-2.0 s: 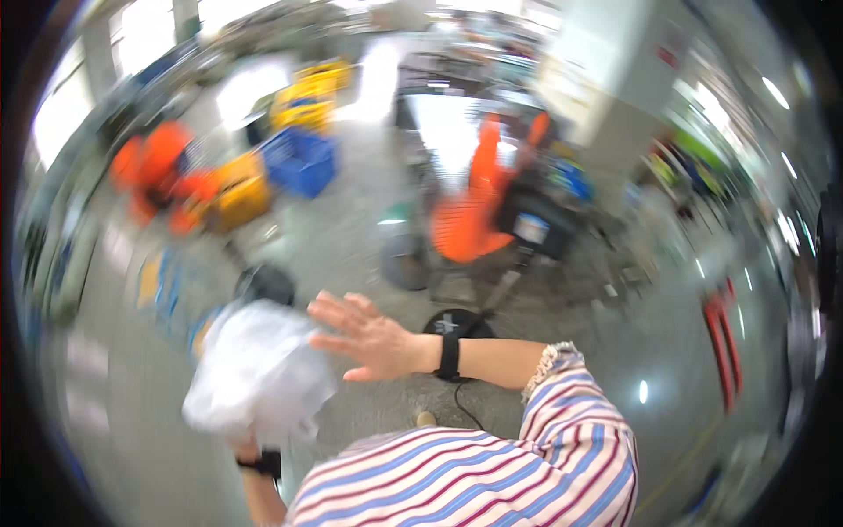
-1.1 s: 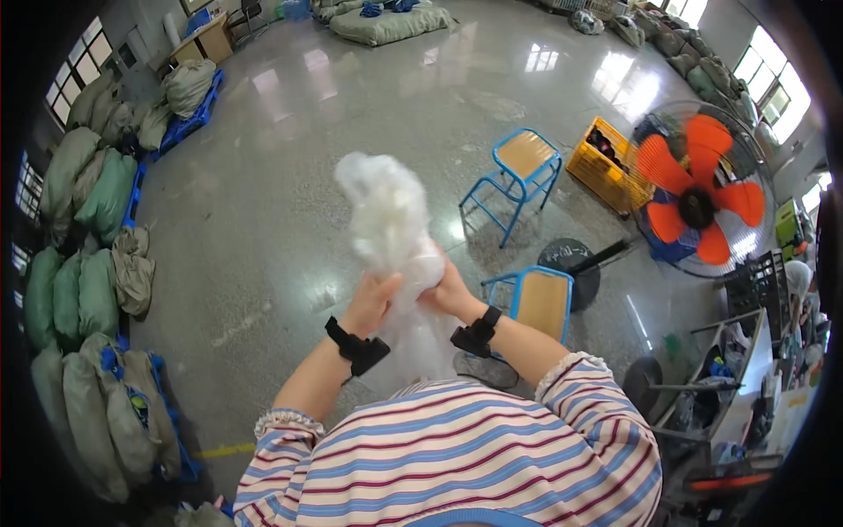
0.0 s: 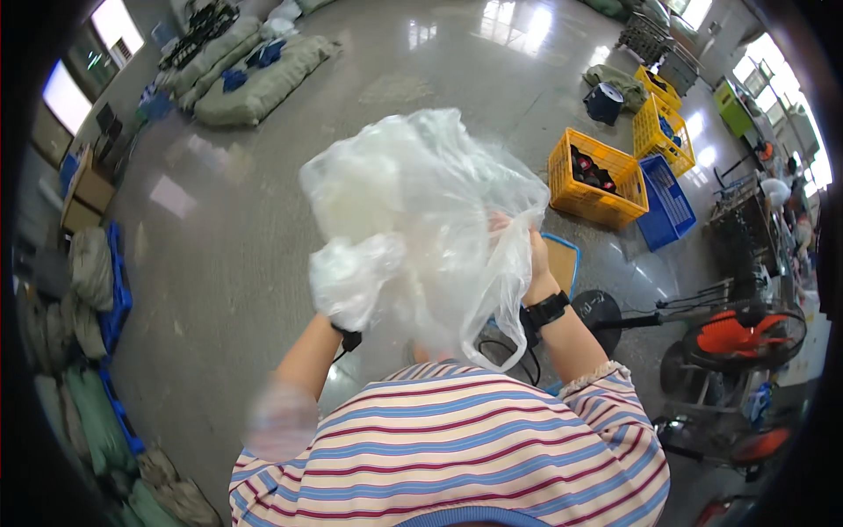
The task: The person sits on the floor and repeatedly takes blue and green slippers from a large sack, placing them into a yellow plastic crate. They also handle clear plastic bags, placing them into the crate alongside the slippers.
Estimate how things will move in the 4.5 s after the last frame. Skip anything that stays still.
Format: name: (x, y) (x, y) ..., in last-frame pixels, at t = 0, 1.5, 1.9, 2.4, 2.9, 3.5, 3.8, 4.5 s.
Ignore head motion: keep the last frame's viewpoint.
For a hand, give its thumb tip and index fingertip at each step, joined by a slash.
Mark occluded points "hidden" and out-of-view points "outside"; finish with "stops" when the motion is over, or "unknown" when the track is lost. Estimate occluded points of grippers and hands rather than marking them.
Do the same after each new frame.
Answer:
bunch of empty clear plastic bags: (421, 231) (518, 5) outside outside (613, 18) (617, 24) (618, 22) (622, 35)
right hand: (522, 214)/(493, 212) (543, 20)/(543, 22) (591, 12)/(589, 13) (612, 36)/(607, 37) (634, 35)/(631, 32) (628, 27)/(628, 28) (644, 39)/(644, 39) (652, 47)/(652, 48)

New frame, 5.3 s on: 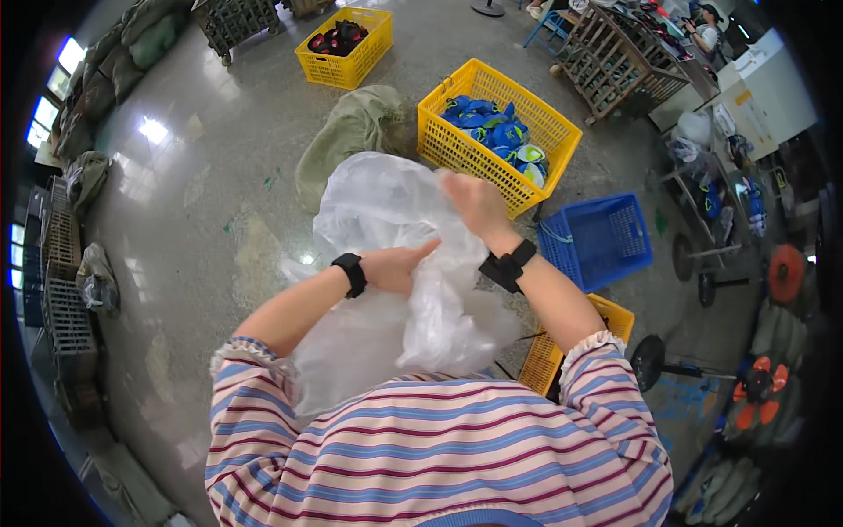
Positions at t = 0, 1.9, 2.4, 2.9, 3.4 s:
bunch of empty clear plastic bags: (395, 270) (231, 441) (211, 346) (231, 230) (345, 204)
right hand: (442, 183)/(455, 194) (184, 257)/(187, 261) (224, 320)/(211, 318) (387, 271)/(389, 285) (418, 228)/(404, 211)

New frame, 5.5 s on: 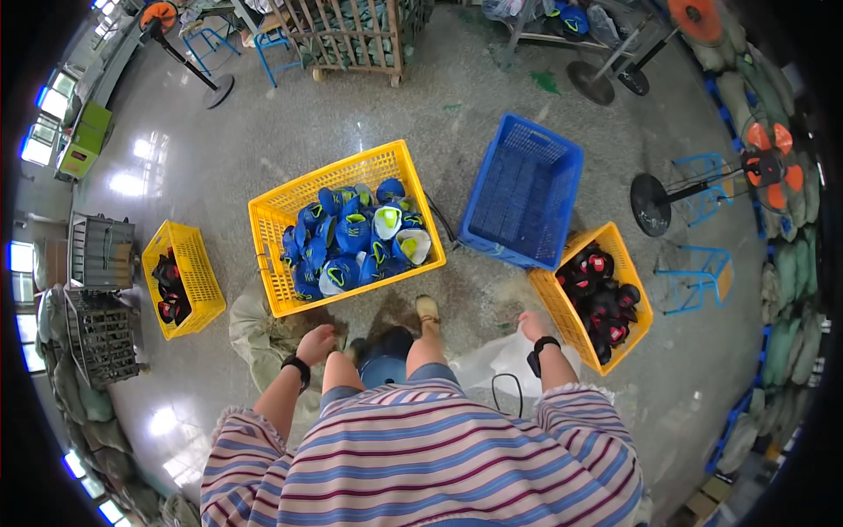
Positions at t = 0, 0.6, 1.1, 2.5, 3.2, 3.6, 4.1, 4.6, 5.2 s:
bunch of empty clear plastic bags: (507, 369) (484, 310) (468, 303) (478, 296) stops
large green woven sack: (270, 336) (270, 336) (270, 336) (277, 347) (285, 363) (290, 360) (286, 355) stops
left hand: (337, 338)/(336, 328) (299, 363)/(301, 358) (295, 381)/(297, 378) (287, 350)/(275, 349) (308, 366)/(298, 358) (326, 400)/(324, 398) (284, 342)/(286, 337) (269, 357)/(268, 358) (273, 348)/(272, 351)
right hand: (526, 324)/(521, 321) (510, 280)/(511, 284) (474, 265)/(473, 257) (394, 222)/(391, 222) (319, 316)/(318, 317) (295, 326)/(294, 328) (308, 302)/(308, 299) (330, 300)/(327, 291) (337, 294)/(330, 289)

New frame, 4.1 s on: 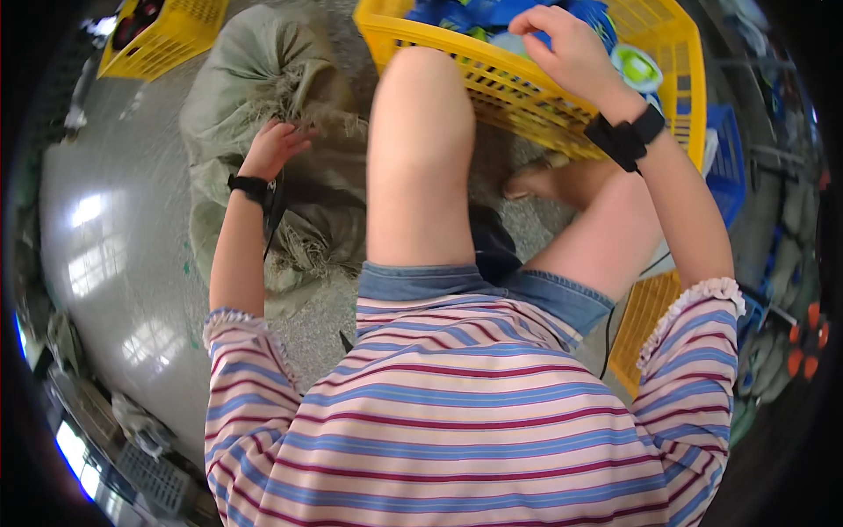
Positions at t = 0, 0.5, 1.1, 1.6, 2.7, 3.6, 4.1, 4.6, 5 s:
large green woven sack: (277, 152) (266, 158) (269, 150) (273, 132) (265, 270) (290, 248) (300, 256) (311, 264) (311, 264)
clear plastic bag of blue slippers: hidden hidden hidden hidden (212, 375) (95, 297) hidden (728, 71) (588, 102)
left hand: (287, 125)/(294, 118) (232, 149)/(229, 151) (250, 133)/(244, 140) (277, 159)/(276, 160) (157, 368)/(161, 366) unknown
right hand: (529, 36)/(525, 30) (521, 83)/(522, 63) (536, 84)/(530, 64) (526, 86)/(527, 70) (599, 153)/(587, 114) (277, 18)/(260, 15) (322, 45)/(307, 39) (774, 109)/(772, 86) (693, 164)/(692, 161)

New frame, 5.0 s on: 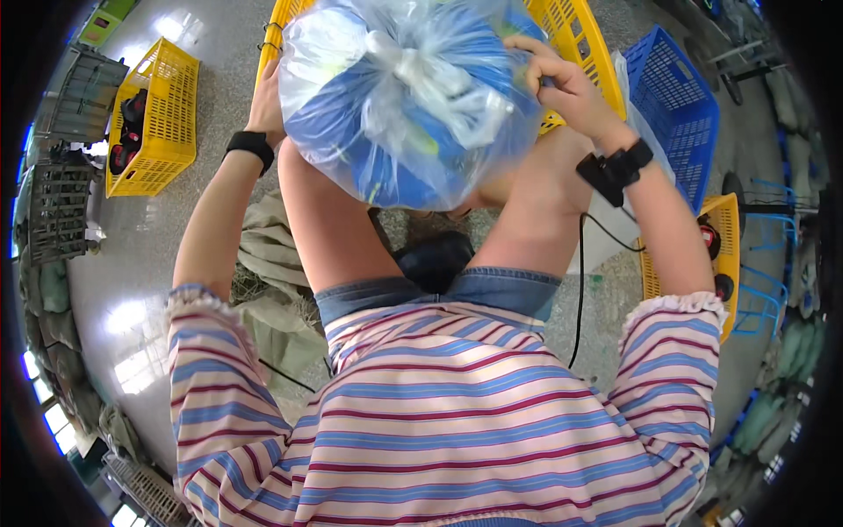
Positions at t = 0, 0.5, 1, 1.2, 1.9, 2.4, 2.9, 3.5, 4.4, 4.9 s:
clear plastic bag of blue slippers: (408, 99) (411, 52) (401, 76) (394, 75) (392, 75) (400, 14) outside outside outside outside
left hand: (318, 81)/(322, 59) (286, 32)/outside (376, 91)/(372, 56) (380, 74)/(375, 47) outside (208, 6)/(220, 22) unknown
right hand: (549, 87)/(541, 85) (553, 83)/(560, 76) (526, 56)/(522, 45) (442, 50)/(452, 48) (448, 15)/(462, 3) outside unknown

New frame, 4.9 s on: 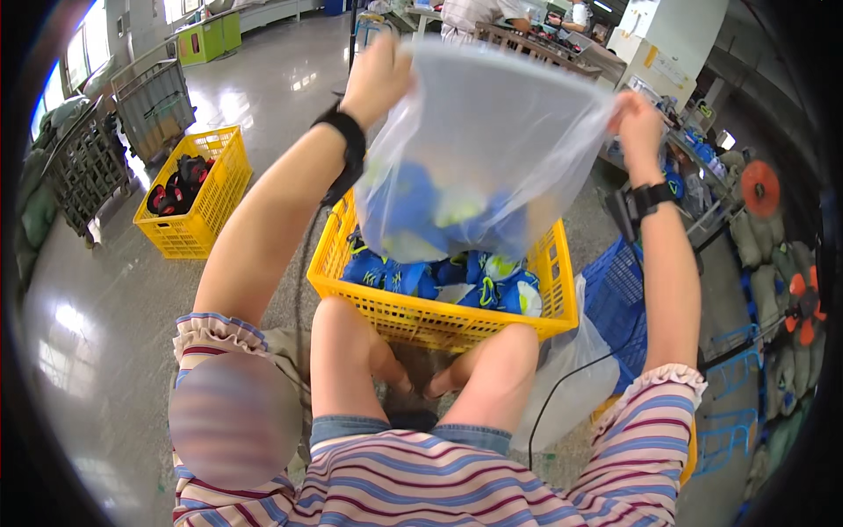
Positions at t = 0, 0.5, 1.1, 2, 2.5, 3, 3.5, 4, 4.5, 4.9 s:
large green woven sack: (283, 356) (283, 356) (283, 356) (283, 356) (254, 406) (241, 403) (236, 398) (241, 397) (268, 410) (266, 407)
clear plastic bag of blue slippers: (474, 158) (444, 204) (437, 183) (644, 346) (506, 339) (508, 346) (508, 361) (509, 356) (508, 355) (516, 355)
clear plastic bag of blue slippers: hidden hidden hidden hidden hidden hidden hidden (217, 424) (207, 422) (197, 420)
left hand: (414, 56)/(405, 52) (418, 121)/(416, 112) (500, 227)/(517, 186) (289, 266)/(291, 258) (250, 479)/(240, 478) (260, 413)/(240, 409) (163, 418)/(159, 414) (176, 421)/(170, 418) (252, 449)/(248, 442) (160, 421)/(167, 431)
right hand: (629, 105)/(618, 100) (578, 155)/(570, 154) (523, 186)/(530, 175) (702, 293)/(709, 281) (477, 265)/(451, 254) (476, 289)/(454, 271) (463, 312)/(459, 292) (471, 313)/(464, 292) (465, 311)/(459, 293) (461, 313)/(461, 295)

